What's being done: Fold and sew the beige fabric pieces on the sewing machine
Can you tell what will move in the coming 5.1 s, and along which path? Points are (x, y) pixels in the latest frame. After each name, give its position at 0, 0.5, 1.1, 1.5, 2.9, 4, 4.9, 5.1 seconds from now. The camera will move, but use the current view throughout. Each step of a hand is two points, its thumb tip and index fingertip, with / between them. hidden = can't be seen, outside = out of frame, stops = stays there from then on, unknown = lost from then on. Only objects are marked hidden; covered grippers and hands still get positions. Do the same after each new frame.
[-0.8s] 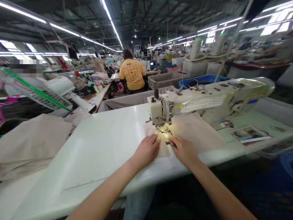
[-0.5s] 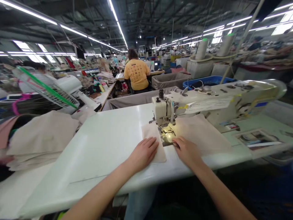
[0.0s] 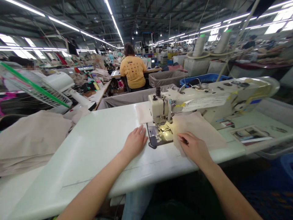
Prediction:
beige fabric piece: (192, 131) (190, 130) (191, 131) (189, 130) (158, 164) (151, 156) stops
small dark thread snips: (184, 141) (189, 148) (183, 147) (192, 141) (189, 182) (177, 154) stops
left hand: (146, 138)/(146, 131) (149, 136)/(151, 131) (174, 152)/(174, 152) (176, 147)/(174, 150) (137, 177)/(147, 169) (131, 158)/(136, 149) (130, 159)/(135, 155) (131, 159)/(136, 155)
right hand: (181, 139)/(177, 137) (186, 147)/(185, 149) (184, 146)/(183, 148) (187, 140)/(185, 144) (188, 175)/(182, 178) (166, 152)/(165, 151) (166, 154)/(167, 154) (166, 154)/(167, 154)

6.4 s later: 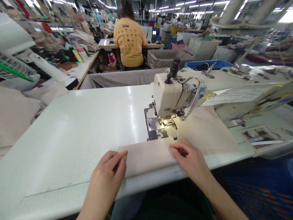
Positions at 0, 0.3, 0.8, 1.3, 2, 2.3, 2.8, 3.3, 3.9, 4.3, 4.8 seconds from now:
beige fabric piece: (147, 157) (148, 157) (148, 146) (154, 128) (154, 125) (155, 124) (151, 117) (148, 110) (137, 127) (139, 142) (139, 132)
small dark thread snips: (182, 152) (182, 151) (173, 153) (166, 149) (166, 146) (165, 143) (166, 144) (165, 138) (172, 144) (170, 153) (166, 140)
left hand: (125, 157)/(128, 154) (125, 157)/(128, 154) (125, 139)/(128, 142) (155, 120)/(154, 114) (155, 119)/(155, 113) (154, 117)/(153, 113) (160, 143)/(163, 142) (156, 129)/(161, 128) (159, 145)/(159, 140) (165, 155)/(168, 147) (162, 142)/(162, 141)
right hand: (173, 148)/(170, 150) (172, 148)/(169, 150) (170, 150)/(168, 148) (163, 147)/(162, 144) (163, 145)/(163, 143) (162, 142)/(163, 141) (164, 144)/(162, 138) (163, 137)/(160, 133) (169, 142)/(165, 137) (168, 150)/(164, 145) (164, 140)/(163, 136)

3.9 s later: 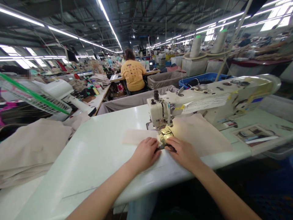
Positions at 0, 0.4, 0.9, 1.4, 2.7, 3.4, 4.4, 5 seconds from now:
beige fabric piece: (141, 137) (143, 149) (143, 141) (141, 133) (149, 147) stops
small dark thread snips: (171, 149) (170, 157) (166, 147) (165, 145) (178, 151) (173, 156) (168, 145) (166, 147)
left hand: (160, 151)/(160, 147) (165, 158)/(168, 152) (162, 148)/(163, 148) (158, 137)/(161, 136) (137, 142)/(135, 142) (135, 146)/(132, 146) (139, 147)/(131, 147) (139, 148)/(131, 147)
right hand: (168, 147)/(164, 144) (168, 155)/(165, 151) (164, 146)/(163, 144) (162, 146)/(163, 143) (179, 151)/(170, 145) (175, 157)/(166, 156) (164, 152)/(162, 138) (165, 153)/(161, 135)

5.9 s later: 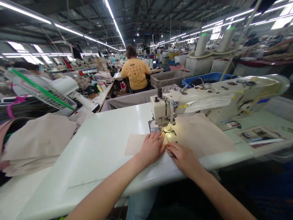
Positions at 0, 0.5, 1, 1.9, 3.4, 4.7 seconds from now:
beige fabric piece: (145, 144) (145, 141) (145, 141) (145, 131) (144, 127) (168, 162)
small dark thread snips: (171, 153) (171, 152) (171, 150) (167, 142) (168, 146) (171, 148)
left hand: (165, 145)/(165, 137) (164, 143)/(165, 135) (164, 142)/(165, 135) (161, 139)/(162, 139) (159, 136)/(161, 130) (163, 141)/(163, 142)
right hand: (171, 153)/(165, 150) (172, 151)/(165, 149) (170, 149)/(165, 149) (167, 140)/(162, 139) (171, 145)/(163, 141) (169, 147)/(164, 143)

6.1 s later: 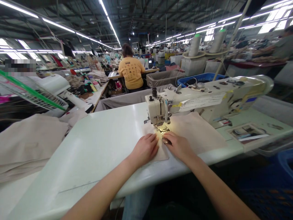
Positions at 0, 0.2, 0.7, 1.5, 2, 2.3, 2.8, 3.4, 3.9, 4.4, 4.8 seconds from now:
beige fabric piece: (157, 141) (156, 140) (156, 140) (142, 126) hidden hidden hidden hidden hidden hidden hidden
beige fabric piece: (195, 131) (195, 131) (195, 131) (195, 131) (191, 131) (191, 132) (188, 132) (182, 152) (153, 154) (149, 147) (149, 149)
small dark thread snips: (167, 141) (172, 141) (172, 141) (172, 141) (186, 148) (180, 150) (197, 137) (203, 139) (181, 156) (171, 146) (173, 147)
left hand: (158, 145)/(160, 143) (158, 146)/(160, 141) (158, 147)/(160, 140) (146, 144)/(148, 138) (147, 139)/(148, 133) (147, 139)/(148, 133) (163, 141)/(171, 130) (157, 165)/(172, 161) (133, 153)/(135, 158) (134, 147)/(136, 154) (131, 155)/(132, 143)
right hand: (165, 140)/(162, 139) (171, 140)/(168, 139) (171, 141)/(168, 139) (172, 140)/(168, 139) (184, 148)/(182, 148) (183, 147)/(181, 149) (195, 134)/(188, 133) (200, 136)/(196, 135) (170, 175)/(164, 147) (163, 147)/(166, 148) (164, 148)/(164, 149)

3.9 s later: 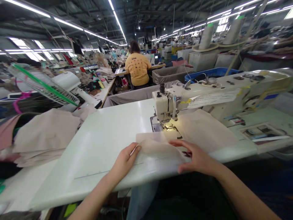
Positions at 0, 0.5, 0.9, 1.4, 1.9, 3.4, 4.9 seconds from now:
beige fabric piece: (159, 150) (155, 143) (155, 144) (155, 148) (155, 148) (153, 146) (158, 128)
small dark thread snips: (188, 153) (177, 143) (179, 144) (181, 147) (181, 146) (177, 142) (168, 144)
left hand: (140, 147)/(142, 152) (141, 142)/(142, 148) (138, 149)/(138, 138) (137, 151)/(142, 149) (137, 151)/(142, 148) (138, 149)/(140, 148) (158, 123)/(159, 120)
right hand: (176, 171)/(170, 144) (169, 143)/(172, 145) (170, 144)/(170, 145) (170, 146)/(172, 147) (170, 145)/(172, 147) (172, 142)/(171, 145) (166, 142)/(166, 142)

